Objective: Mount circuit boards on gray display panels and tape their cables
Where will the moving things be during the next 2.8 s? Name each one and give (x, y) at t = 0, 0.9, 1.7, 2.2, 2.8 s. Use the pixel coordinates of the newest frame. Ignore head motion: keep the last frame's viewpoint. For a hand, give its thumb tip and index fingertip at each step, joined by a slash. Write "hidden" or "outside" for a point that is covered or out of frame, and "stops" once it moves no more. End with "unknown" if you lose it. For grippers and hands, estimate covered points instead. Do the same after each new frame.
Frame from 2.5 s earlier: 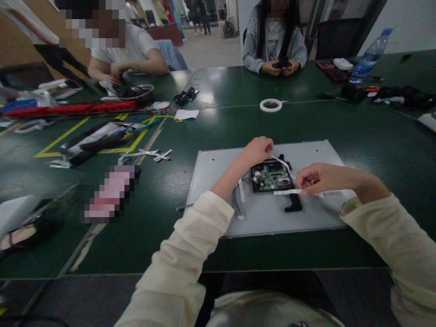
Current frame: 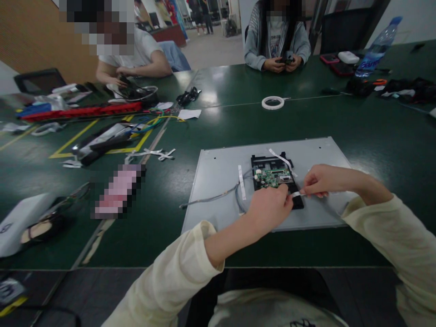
circuit board in black frame with cables: (273, 175) (273, 175) (273, 175) (273, 175) (287, 164)
left hand: (288, 197)/(283, 197) (279, 198)/(280, 196) (292, 204)/(293, 200) (295, 209)/(293, 205) (296, 215)/(292, 212)
right hand: (301, 195)/(311, 199) (310, 182)/(323, 183) (284, 195)/(272, 167) (286, 182)/(275, 163) (299, 172)/(290, 154)

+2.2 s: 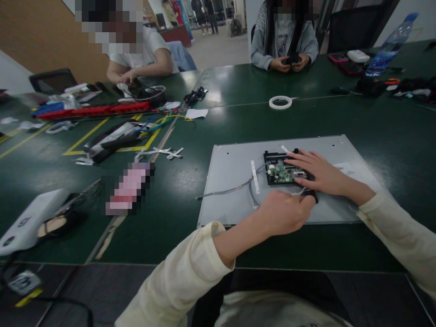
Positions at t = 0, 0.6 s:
circuit board in black frame with cables: (286, 172) (299, 163)
right hand: (296, 182)/(285, 162) (309, 172)/(300, 154)

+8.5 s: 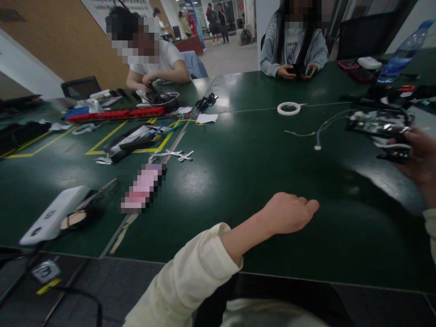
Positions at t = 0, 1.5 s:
left hand: (313, 212)/(307, 211) (285, 175)/(282, 165)

